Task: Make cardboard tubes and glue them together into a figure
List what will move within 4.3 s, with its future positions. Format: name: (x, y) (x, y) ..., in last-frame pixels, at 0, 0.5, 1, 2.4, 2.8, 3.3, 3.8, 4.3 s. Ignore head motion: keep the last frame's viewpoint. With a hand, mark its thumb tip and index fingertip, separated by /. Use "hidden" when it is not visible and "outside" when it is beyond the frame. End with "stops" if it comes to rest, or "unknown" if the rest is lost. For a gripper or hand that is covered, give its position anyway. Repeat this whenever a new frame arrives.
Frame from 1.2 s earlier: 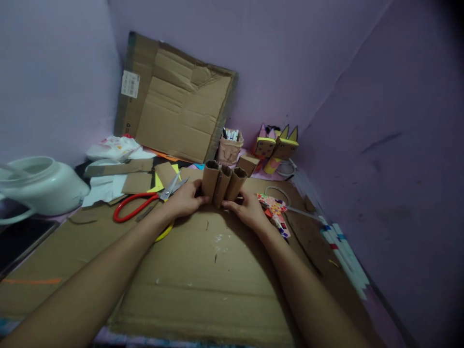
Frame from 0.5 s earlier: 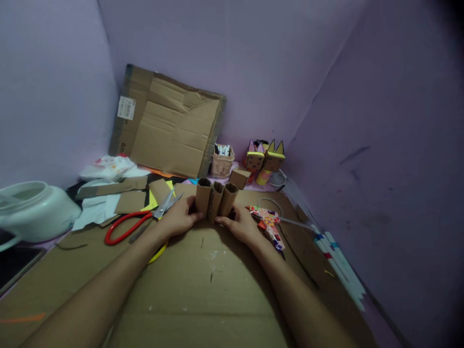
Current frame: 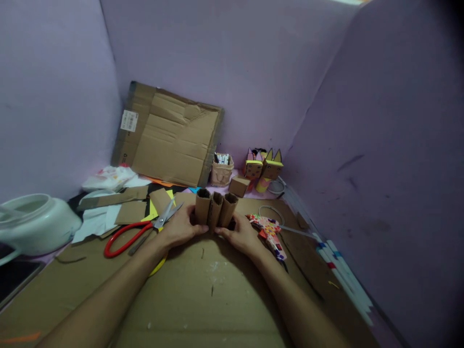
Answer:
brown cardboard tube: (202, 208) (205, 205) (204, 205) (202, 206) (203, 207) (203, 207) (199, 199) (208, 187)
left hand: (207, 228)/(208, 212) (211, 223)/(209, 206) (211, 223)/(211, 210) (206, 223)/(205, 209) (203, 226)/(206, 210) (203, 226)/(206, 211) (200, 215)/(200, 203) (202, 190)/(199, 188)
right hand: (216, 230)/(217, 217) (212, 225)/(218, 206) (213, 225)/(217, 216) (222, 226)/(227, 205) (228, 231)/(224, 214) (227, 232)/(224, 215) (226, 232)/(222, 213) (229, 232)/(223, 212)

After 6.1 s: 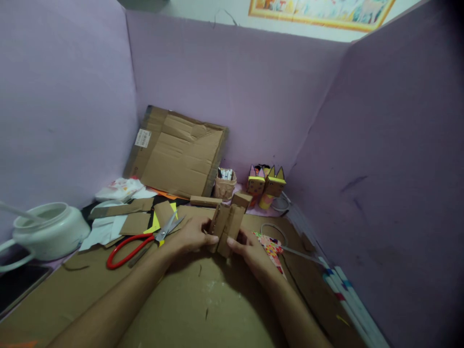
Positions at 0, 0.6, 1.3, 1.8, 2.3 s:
brown cardboard tube with glued seam: (218, 227) (204, 256) (192, 233) (202, 245) (196, 241)
brown cardboard tube: (231, 230) (221, 265) (212, 275) (212, 275) (221, 270)
left hand: (217, 241)/(224, 231) (212, 266)/(207, 261) (198, 243)/(192, 244) (209, 256)/(202, 254) (204, 249)/(197, 245)
right hand: (225, 242)/(222, 229) (225, 260)/(220, 245) (246, 253)/(245, 268) (237, 251)/(231, 240) (204, 276)/(209, 260)

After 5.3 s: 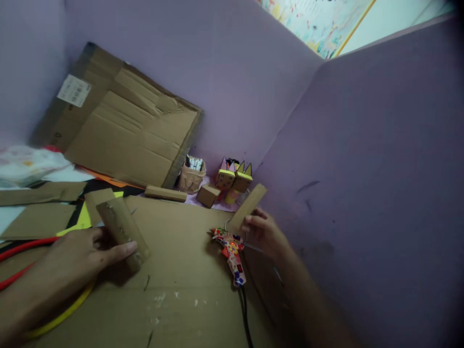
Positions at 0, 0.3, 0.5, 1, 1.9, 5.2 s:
brown cardboard tube with glued seam: hidden hidden (146, 284) (158, 268) (161, 282) (170, 235)
brown cardboard tube: (246, 209) (185, 270) (175, 272) (177, 275) (182, 288) (206, 281)
scissors with red and yellow handles: (62, 244) (62, 244) (62, 244) (62, 244) (62, 244) (107, 232)
right hand: (244, 218)/(243, 210) (194, 293)/(182, 266) (181, 294)/(171, 273) (181, 298)/(171, 273) (173, 300)/(167, 279) (197, 289)/(190, 272)

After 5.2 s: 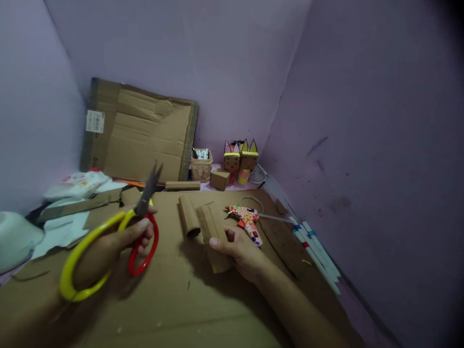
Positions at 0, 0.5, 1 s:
brown cardboard tube: (214, 237) (219, 227) (220, 228)
scissors with red and yellow handles: (138, 213) (154, 236) (166, 254)
right hand: (209, 244)/(206, 237) (218, 226)/(214, 227) (216, 229)/(214, 232)

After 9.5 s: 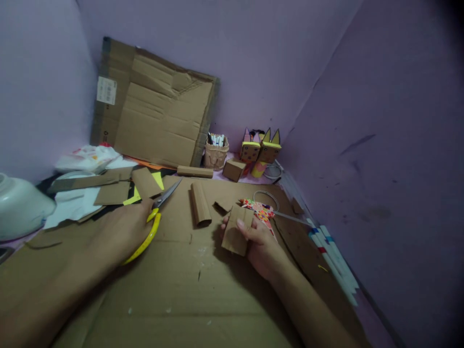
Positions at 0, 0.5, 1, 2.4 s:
brown cardboard tube with glued seam: (200, 204) (200, 204) (202, 203) (206, 221)
brown cardboard tube: (237, 230) (235, 224) (233, 227) (223, 227)
left hand: (159, 214)/(153, 218) (181, 196)/(172, 184) (206, 204)/(198, 181) (227, 244)/(228, 230)
right hand: (236, 221)/(232, 216) (224, 240)/(227, 213) (221, 238)/(225, 216) (211, 244)/(213, 216)

